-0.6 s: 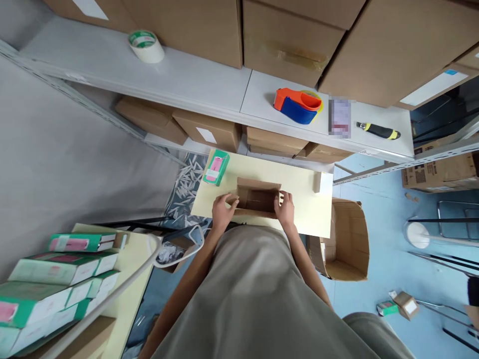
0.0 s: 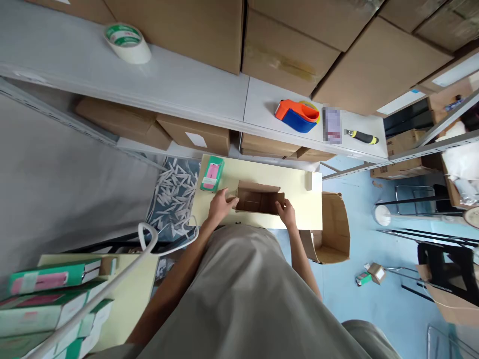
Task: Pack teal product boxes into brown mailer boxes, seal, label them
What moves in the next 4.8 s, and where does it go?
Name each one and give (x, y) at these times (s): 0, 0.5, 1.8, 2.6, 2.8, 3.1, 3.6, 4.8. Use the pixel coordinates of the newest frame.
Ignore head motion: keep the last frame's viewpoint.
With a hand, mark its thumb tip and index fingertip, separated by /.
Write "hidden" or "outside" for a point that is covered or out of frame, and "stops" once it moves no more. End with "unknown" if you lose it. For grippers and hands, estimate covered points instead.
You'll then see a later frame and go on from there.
brown cardboard mailer box: (259, 199) (258, 200) (213, 235) (104, 345) (104, 344) (93, 349) (102, 337) outside
left hand: (235, 198)/(229, 189) (227, 184)/(221, 175) (179, 273)/(184, 265) outside outside outside outside outside
right hand: (277, 202)/(279, 203) (276, 205)/(281, 204) (235, 219)/(236, 214) (129, 304)/(134, 292) (123, 304)/(128, 292) (117, 308)/(125, 296) (108, 317)/(113, 301) outside

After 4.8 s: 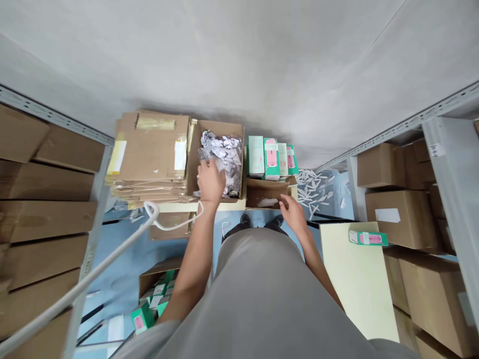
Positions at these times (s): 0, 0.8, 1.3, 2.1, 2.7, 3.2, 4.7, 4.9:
brown cardboard mailer box: (268, 194) (269, 195) (269, 194) (270, 192) (269, 194) (269, 194) (347, 266) (368, 283)
translucent filler strip: hidden hidden (232, 157) (267, 195) (302, 229) stops
crumpled white paper wad: hidden hidden hidden hidden hidden (220, 184) (309, 235) (309, 235)
left hand: (224, 170)/(220, 160) (230, 168)/(227, 161) (236, 160)/(237, 160) (263, 195)/(266, 196) (224, 187)/(224, 183) (227, 188)/(224, 180) (324, 247)/(331, 245) (345, 261)/(351, 261)
right hand: (281, 202)/(278, 195) (282, 202)/(278, 196) (283, 201)/(279, 196) (283, 199)/(281, 191) (280, 202)/(277, 197) (283, 205)/(279, 199) (350, 286)/(346, 282) (373, 306)/(368, 301)

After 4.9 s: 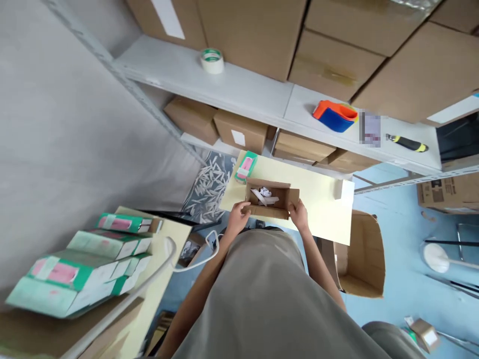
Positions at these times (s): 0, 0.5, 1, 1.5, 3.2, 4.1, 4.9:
brown cardboard mailer box: (269, 199) (281, 192) (283, 189) (282, 191) (261, 201) (164, 264) (163, 262)
teal product box with pink picture: (246, 167) (246, 166) (245, 164) (264, 173) (155, 276) stops
left hand: (247, 211)/(250, 204) (247, 180)/(233, 172) (245, 176)/(239, 170) (254, 189)/(251, 172) (238, 211)/(238, 214) (132, 318)/(138, 307) outside
right hand: (290, 202)/(290, 201) (298, 199)/(298, 204) (310, 196)/(306, 195) (299, 188)/(298, 182) unknown

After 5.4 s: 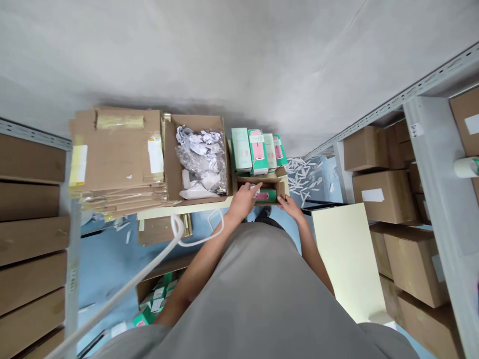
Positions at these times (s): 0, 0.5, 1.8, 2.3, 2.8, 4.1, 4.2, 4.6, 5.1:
brown cardboard mailer box: (262, 191) (261, 192) (259, 192) (284, 218) (330, 248) (352, 264) (351, 263) (356, 268) (356, 264)
small crumpled paper wad: hidden (212, 164) (276, 231) (276, 231) (276, 231) hidden hidden hidden hidden
left hand: (253, 198)/(262, 184) (218, 167)/(211, 157) (254, 200)/(255, 189) (272, 214)/(273, 203) (323, 240)/(333, 230) (356, 254)/(358, 255) (356, 252)/(356, 252) (366, 253)/(368, 255) outside
right hand: (275, 196)/(276, 198) (277, 196)/(278, 200) (276, 197)/(275, 199) (302, 232)/(296, 235) (342, 270)/(332, 269) (360, 285)/(358, 279) (362, 286)/(358, 280) (371, 285)/(369, 279) outside

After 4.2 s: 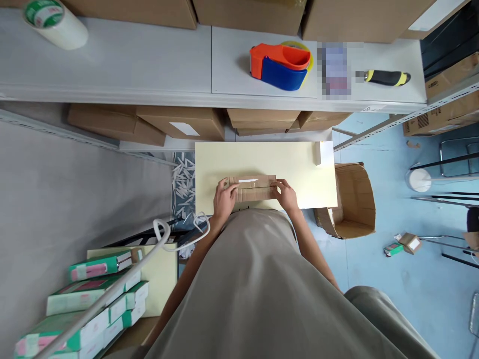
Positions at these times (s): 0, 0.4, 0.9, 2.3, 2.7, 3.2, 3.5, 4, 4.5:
orange and blue tape dispenser: (281, 66) (281, 66) (276, 66) (247, 206) (250, 207) (257, 195) (252, 192) (247, 189) (248, 189)
left hand: (235, 190)/(239, 186) (236, 181)/(240, 177) (250, 100)/(255, 79) (232, 197)/(233, 195) (230, 196)/(232, 197) (222, 190)/(224, 191) (222, 188)/(224, 191) (224, 186)/(227, 188) (233, 184)/(230, 184)
right hand: (274, 188)/(270, 187) (272, 181)/(269, 178) (278, 81)/(284, 61) (250, 218)/(253, 210) (251, 212)/(263, 210) (255, 200)/(269, 199) (251, 197)/(264, 194) (244, 194)/(263, 189) (244, 195)/(261, 190)

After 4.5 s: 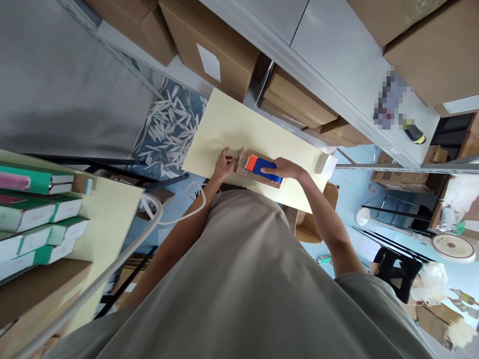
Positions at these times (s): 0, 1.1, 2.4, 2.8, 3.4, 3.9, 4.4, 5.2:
brown cardboard mailer box: (258, 168) (260, 169) (257, 168) (262, 169) (259, 170) (268, 144) (265, 152) (265, 152)
orange and blue tape dispenser: (263, 168) (314, 190) (294, 182) (298, 184) (298, 184) (298, 184) (299, 183) (305, 193)
left hand: (241, 155)/(235, 154) (242, 160)/(238, 159) (238, 158)/(234, 157) (244, 159)/(239, 164) (242, 161)/(239, 160) (239, 153)/(242, 148) (246, 175)/(239, 167) (289, 200)/(286, 200)
right hand: (256, 173)/(272, 175) (307, 195)/(318, 198) (287, 186)/(289, 185) (283, 177)/(287, 172) (282, 173)/(279, 174) (284, 169)/(283, 169) (289, 190)/(291, 184) (296, 196)/(289, 196)

